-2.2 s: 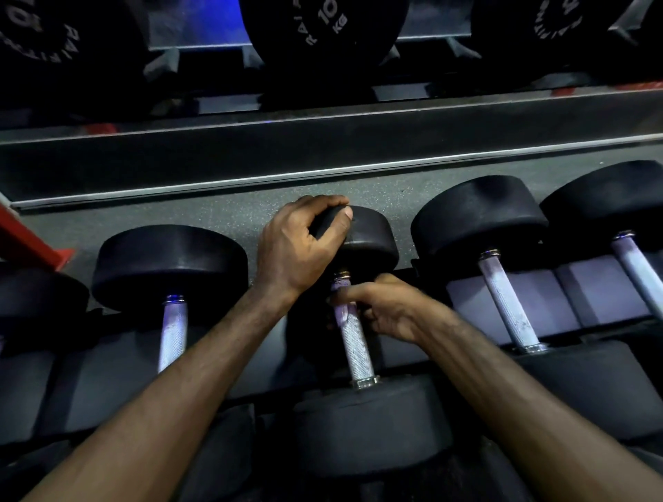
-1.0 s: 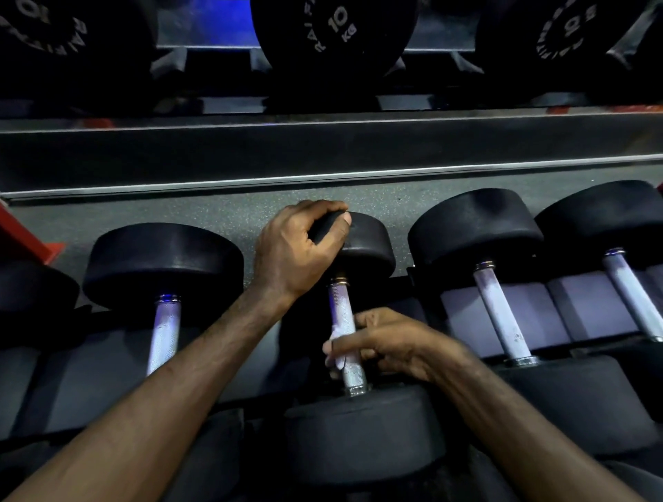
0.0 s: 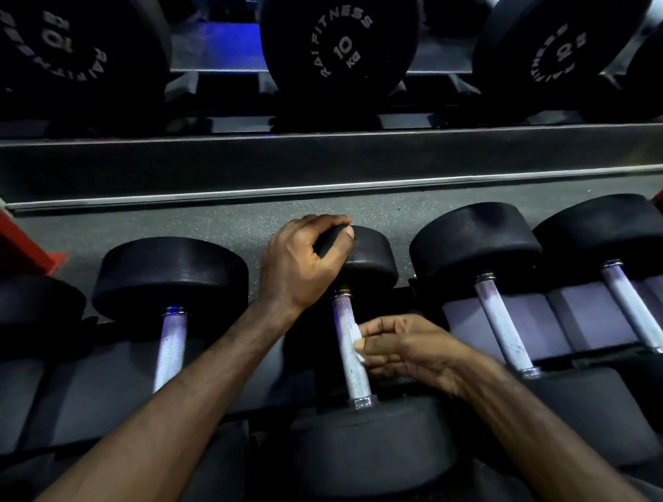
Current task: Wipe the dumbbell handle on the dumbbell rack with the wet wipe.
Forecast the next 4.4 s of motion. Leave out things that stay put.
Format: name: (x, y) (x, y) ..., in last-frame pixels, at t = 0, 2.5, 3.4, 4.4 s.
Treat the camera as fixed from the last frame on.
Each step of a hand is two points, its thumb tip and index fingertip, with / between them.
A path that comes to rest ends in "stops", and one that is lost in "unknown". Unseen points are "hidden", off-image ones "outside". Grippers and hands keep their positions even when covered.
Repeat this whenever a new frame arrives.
white wet wipe: (356, 344) (323, 344) (328, 331) (371, 353)
right hand: (354, 352)/(350, 345) (389, 255)/(348, 253) (363, 343)/(330, 333) (382, 361)/(361, 346)

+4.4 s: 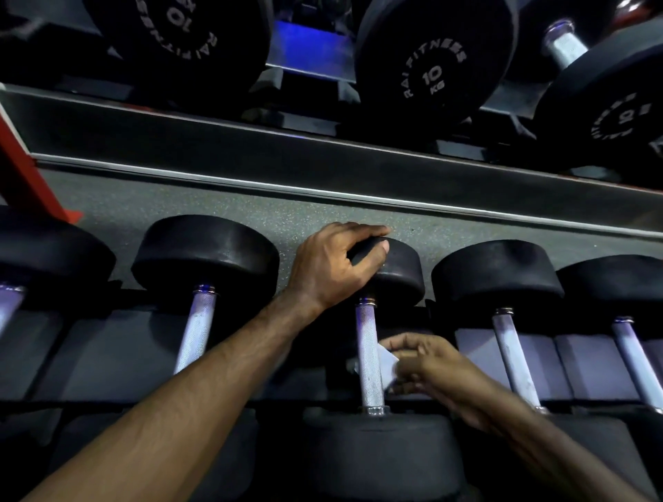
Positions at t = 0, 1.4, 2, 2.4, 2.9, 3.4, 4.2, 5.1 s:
white wet wipe: (386, 365) (379, 373) (371, 342) (371, 341) (370, 351) (369, 330) (367, 370) (366, 319)
left hand: (381, 241)/(385, 228) (381, 241)/(385, 229) (382, 241)/(385, 230) (381, 240)/(385, 229) (381, 240)/(385, 230) (383, 241)/(384, 230) (382, 241)/(385, 229) (258, 218)/(256, 210)
right hand: (396, 375)/(376, 357) (381, 382)/(364, 374) (362, 342)/(365, 350) (362, 338)/(365, 347) (357, 358)/(401, 343) (373, 333)/(366, 324) (370, 368)/(360, 360) (371, 332)/(374, 322)

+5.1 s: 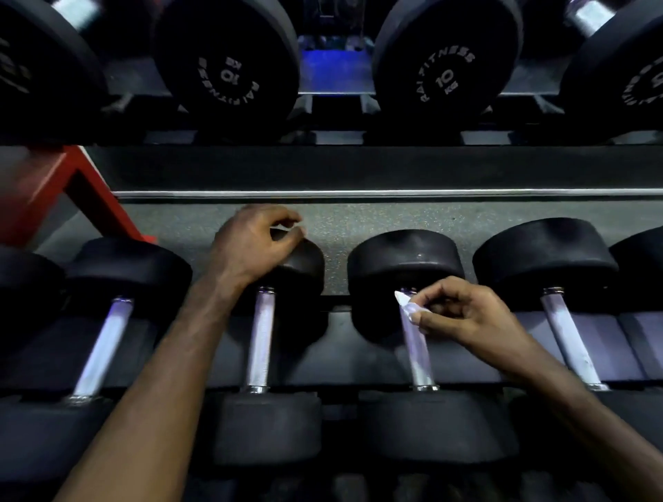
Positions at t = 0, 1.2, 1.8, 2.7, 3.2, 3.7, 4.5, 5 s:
white wet wipe: (408, 305) (278, 321) (272, 335) (271, 322) (267, 364) (260, 325) (254, 333) (259, 330)
left hand: (304, 224)/(302, 218) (282, 221)/(282, 227) stops
right hand: (414, 317)/(416, 307) (263, 339)/(272, 320) (269, 337)/(266, 329) (272, 324)/(266, 320) (270, 369)/(273, 365) (258, 322)/(277, 323) (229, 331)/(235, 324) (250, 325)/(248, 327)

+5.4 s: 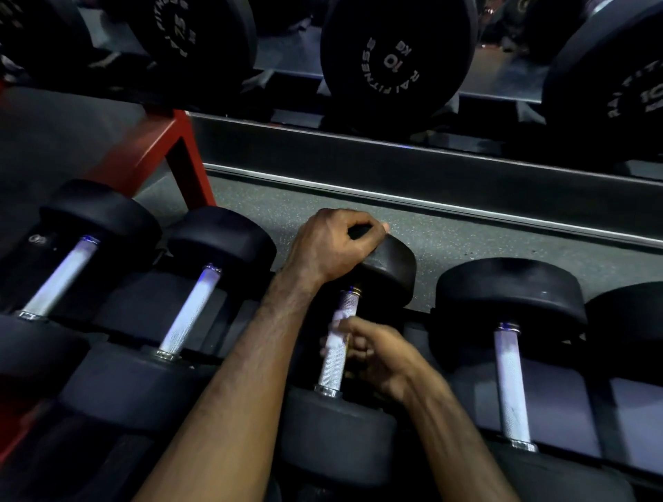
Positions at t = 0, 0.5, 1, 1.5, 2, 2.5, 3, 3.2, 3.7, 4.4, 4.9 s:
white wet wipe: (338, 333) (337, 338) (330, 362) (336, 335) (338, 320) (344, 351) (341, 359) (345, 316) (325, 366) (329, 337) (325, 338)
right hand: (333, 333)/(329, 332) (331, 343)/(322, 340) (322, 359)/(324, 353) (328, 339)/(326, 334) (333, 322)/(329, 317) (351, 366)/(328, 351) (341, 361)/(351, 351) (346, 315)/(359, 310) (327, 360)/(321, 349) (362, 346)/(332, 324) (358, 355)/(328, 332)

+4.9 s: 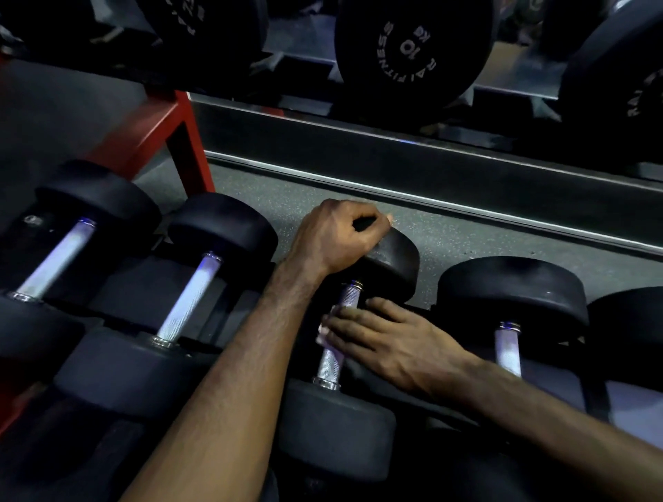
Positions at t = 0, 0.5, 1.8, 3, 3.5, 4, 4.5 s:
white wet wipe: (325, 331) (321, 329) (341, 317) (352, 314) (347, 335) (358, 319) (357, 336)
left hand: (387, 213)/(380, 226) (388, 213)/(378, 225) (387, 214)/(380, 224) (386, 215)/(383, 224) (387, 214)/(382, 224) (388, 216)/(384, 224) (366, 216)/(363, 216)
right hand: (358, 349)/(328, 325) (346, 344)/(325, 328) (343, 327)/(335, 316) (355, 334)/(339, 308) (346, 350)/(331, 325) (351, 331)/(338, 312) (360, 335)/(354, 328)

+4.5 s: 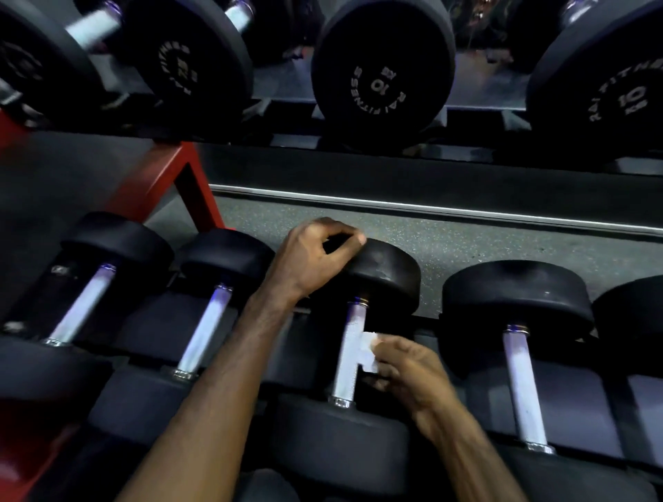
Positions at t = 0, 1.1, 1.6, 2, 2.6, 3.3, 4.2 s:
white wet wipe: (368, 351) (227, 321) (199, 322) (197, 328) (214, 326) (224, 325) (215, 349)
left hand: (362, 235)/(360, 236) (266, 236)/(259, 244) (252, 235)/(258, 234) (245, 236)/(255, 237) (234, 232)/(252, 234) stops
right hand: (370, 350)/(364, 343) (222, 323)/(219, 314) (202, 329)/(219, 310) (204, 329)/(212, 324) (217, 326)/(207, 328) (219, 327)/(213, 325) (212, 350)/(207, 347)

